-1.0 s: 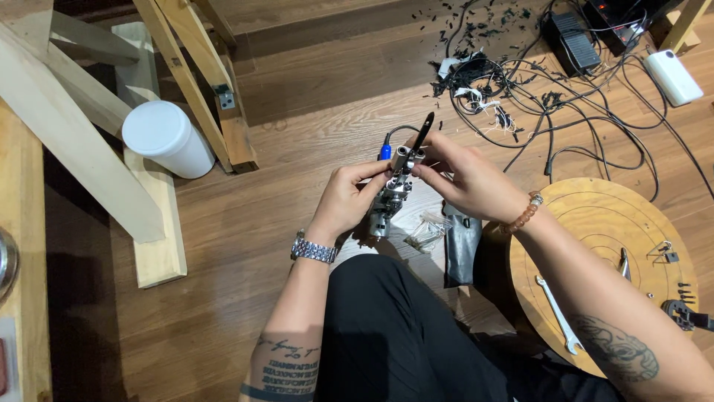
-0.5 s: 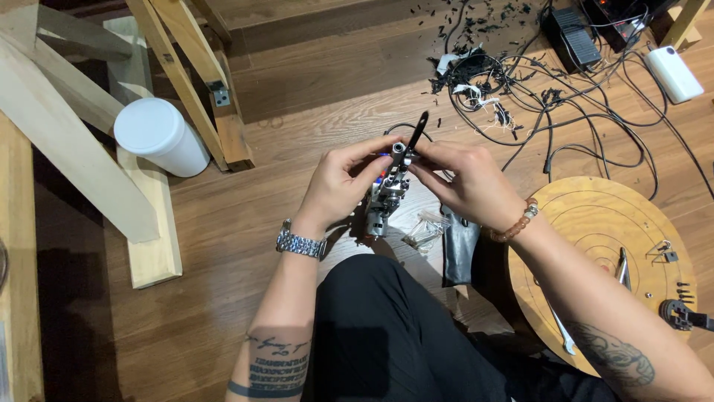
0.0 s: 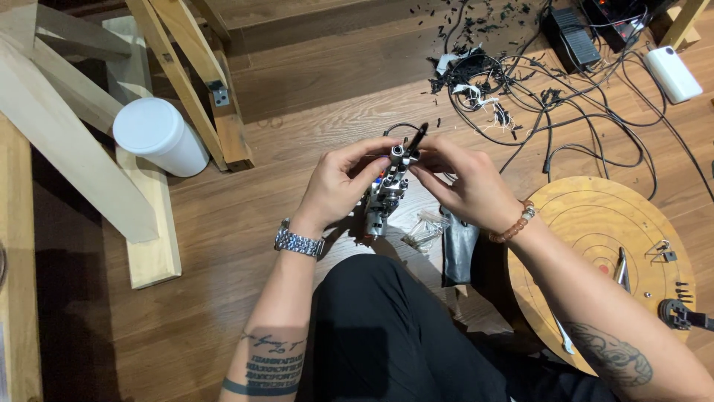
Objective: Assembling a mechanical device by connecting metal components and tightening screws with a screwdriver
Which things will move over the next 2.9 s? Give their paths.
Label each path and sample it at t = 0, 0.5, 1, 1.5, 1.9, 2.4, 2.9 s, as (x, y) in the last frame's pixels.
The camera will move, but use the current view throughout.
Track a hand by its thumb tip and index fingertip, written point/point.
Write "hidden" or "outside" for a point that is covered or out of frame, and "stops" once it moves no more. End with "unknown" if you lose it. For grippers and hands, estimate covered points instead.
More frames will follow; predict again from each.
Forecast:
left hand: (386, 161)/(399, 138) (379, 171)/(394, 157) (381, 170)/(393, 158) (382, 171)/(395, 158) (380, 171)/(392, 158) (380, 170)/(394, 155) (391, 165)/(403, 144)
right hand: (416, 170)/(408, 148) (415, 172)/(415, 159) (410, 173)/(415, 158) (412, 176)/(415, 165) stops

